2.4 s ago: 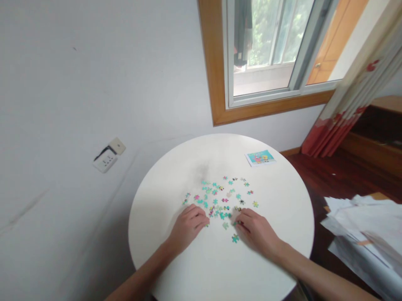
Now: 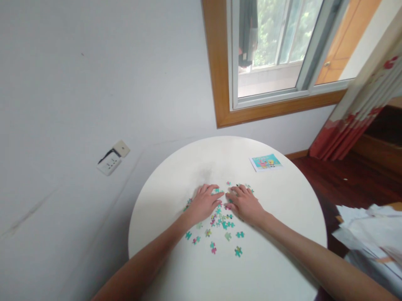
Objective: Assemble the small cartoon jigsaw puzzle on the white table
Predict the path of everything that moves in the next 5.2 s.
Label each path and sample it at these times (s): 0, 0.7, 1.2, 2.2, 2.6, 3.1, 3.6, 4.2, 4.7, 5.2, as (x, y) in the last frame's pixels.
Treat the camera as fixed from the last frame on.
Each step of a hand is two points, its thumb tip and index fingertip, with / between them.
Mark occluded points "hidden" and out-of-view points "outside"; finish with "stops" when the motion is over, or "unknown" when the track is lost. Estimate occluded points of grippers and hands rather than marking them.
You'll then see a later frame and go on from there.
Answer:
left hand: (220, 202)/(226, 195) (196, 206)/(201, 202) (197, 197)/(195, 199) (208, 200)/(212, 192) (214, 204)/(218, 191) (211, 211)/(217, 198) (203, 225)/(206, 205) (217, 201)/(220, 188) (223, 212)/(229, 194) (212, 205)/(216, 193)
right hand: (227, 204)/(227, 197) (238, 190)/(234, 187) (237, 191)/(235, 189) (249, 184)/(243, 182) (237, 194)/(231, 186) (225, 210)/(216, 198) (246, 208)/(243, 195) (223, 196)/(216, 186) (237, 206)/(238, 205) (245, 196)/(246, 198)

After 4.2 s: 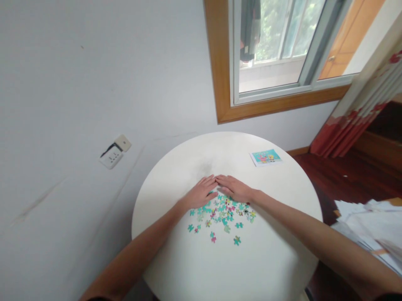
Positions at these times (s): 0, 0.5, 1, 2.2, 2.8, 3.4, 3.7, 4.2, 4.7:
left hand: (217, 194)/(220, 181) (222, 204)/(229, 187) (212, 198)/(215, 186) (214, 228)/(221, 210) (212, 230)/(219, 214) (208, 213)/(205, 195) (200, 177)/(202, 170) (216, 172)/(219, 169) (217, 180)/(221, 178)
right hand: (222, 189)/(216, 180) (236, 199)/(237, 198) (244, 190)/(245, 191) (236, 229)/(227, 212) (238, 243)/(227, 221) (240, 215)/(233, 197) (238, 171)/(234, 168) (234, 164)/(229, 163) (237, 163)/(233, 163)

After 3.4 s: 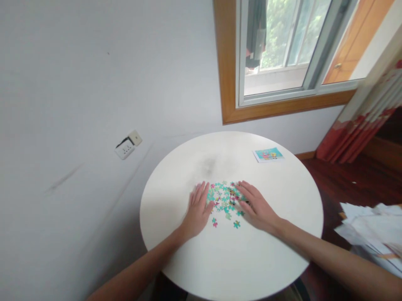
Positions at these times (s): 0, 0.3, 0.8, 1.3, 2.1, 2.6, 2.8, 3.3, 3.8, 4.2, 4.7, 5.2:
dark pink and blue jigsaw piece: hidden (216, 205) (216, 205) (216, 205) hidden hidden hidden (218, 203) (217, 204) (216, 203) (219, 169) (220, 171)
left hand: (211, 200)/(209, 184) (205, 168)/(206, 163) (220, 165)/(223, 164) (221, 171)/(224, 171) (218, 205)/(218, 205) (217, 206)/(219, 207) (216, 206)/(218, 207) (217, 206)/(220, 205) (215, 207)/(217, 206) (216, 208)/(217, 207) (220, 171)/(220, 169) (219, 171)/(220, 168)
right hand: (241, 202)/(235, 186) (241, 164)/(237, 162) (237, 159)/(233, 158) (240, 158)/(236, 158) (239, 159)/(235, 159) (239, 159)/(235, 160) (239, 159)/(235, 160) (239, 159)/(235, 160) (239, 159)/(235, 160) (238, 159)/(235, 160) (238, 159)/(234, 160) (235, 162)/(231, 163)

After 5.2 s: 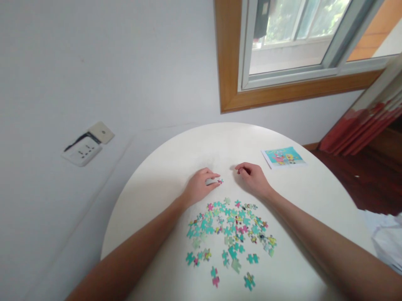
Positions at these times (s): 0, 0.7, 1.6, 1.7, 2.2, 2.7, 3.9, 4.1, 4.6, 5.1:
pink and teal jigsaw piece: (215, 277) (215, 277) (215, 277) (215, 277) (215, 277) (215, 277) (215, 277) (215, 277) (213, 286) (213, 282)
left hand: (219, 183)/(220, 177) (220, 183)/(220, 180) (220, 183)/(219, 181) (220, 183)/(219, 181) (221, 183)/(220, 181) (221, 182)/(220, 180) (217, 264)/(220, 257) (216, 291)/(219, 283) (217, 285)/(214, 290) (216, 284)/(214, 286)
right hand: (241, 170)/(235, 170) (237, 174)/(231, 175) (237, 174)/(231, 174) (237, 174)/(232, 174) (237, 173)/(231, 173) (237, 174)/(231, 174) (243, 177)/(238, 177) stops

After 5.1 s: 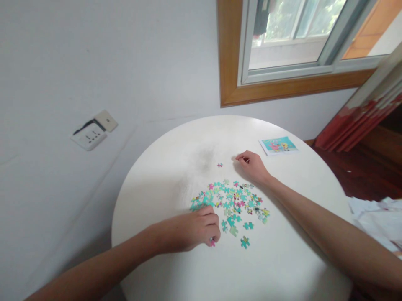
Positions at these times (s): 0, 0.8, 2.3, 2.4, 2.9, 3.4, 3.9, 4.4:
pink and teal jigsaw piece: (212, 242) (214, 161) (217, 166) (216, 166) (215, 163) (214, 164) (218, 162) (218, 162)
left hand: (215, 243)/(213, 244) (216, 158)/(215, 155) (216, 165)/(217, 165) (216, 164)/(218, 164) (217, 167)/(218, 161) (216, 168)/(217, 165) (221, 166)/(221, 162) (221, 163)/(221, 161)
right hand: (241, 160)/(236, 160) (231, 154)/(226, 154) (224, 163)/(222, 163) stops

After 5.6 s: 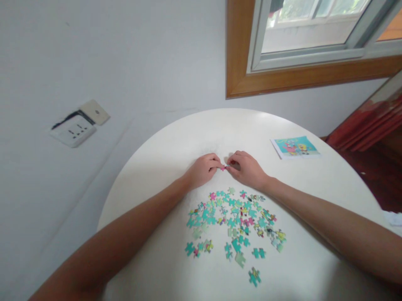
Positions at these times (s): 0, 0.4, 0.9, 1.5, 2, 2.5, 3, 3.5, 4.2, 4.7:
teal jigsaw piece with pink patch: (198, 249) (198, 249) (202, 257) (203, 263) (200, 262) (239, 152) (232, 163) (229, 161) stops
left hand: (215, 166)/(225, 170) (217, 166)/(225, 171) (217, 165)/(227, 169) (217, 165)/(228, 168) (218, 163)/(228, 164) (219, 170)/(231, 170) (222, 174)/(235, 174) (222, 173)/(235, 174) (226, 171)/(230, 170) (225, 168)/(226, 164)
right hand: (229, 168)/(229, 167) (213, 212)/(210, 211) (199, 264)/(203, 255) (201, 259)/(207, 256) (202, 257)/(204, 258) (236, 152)/(236, 151) (232, 163)/(230, 164) (233, 160)/(230, 162) (232, 165)/(229, 165) (230, 167)/(227, 162)

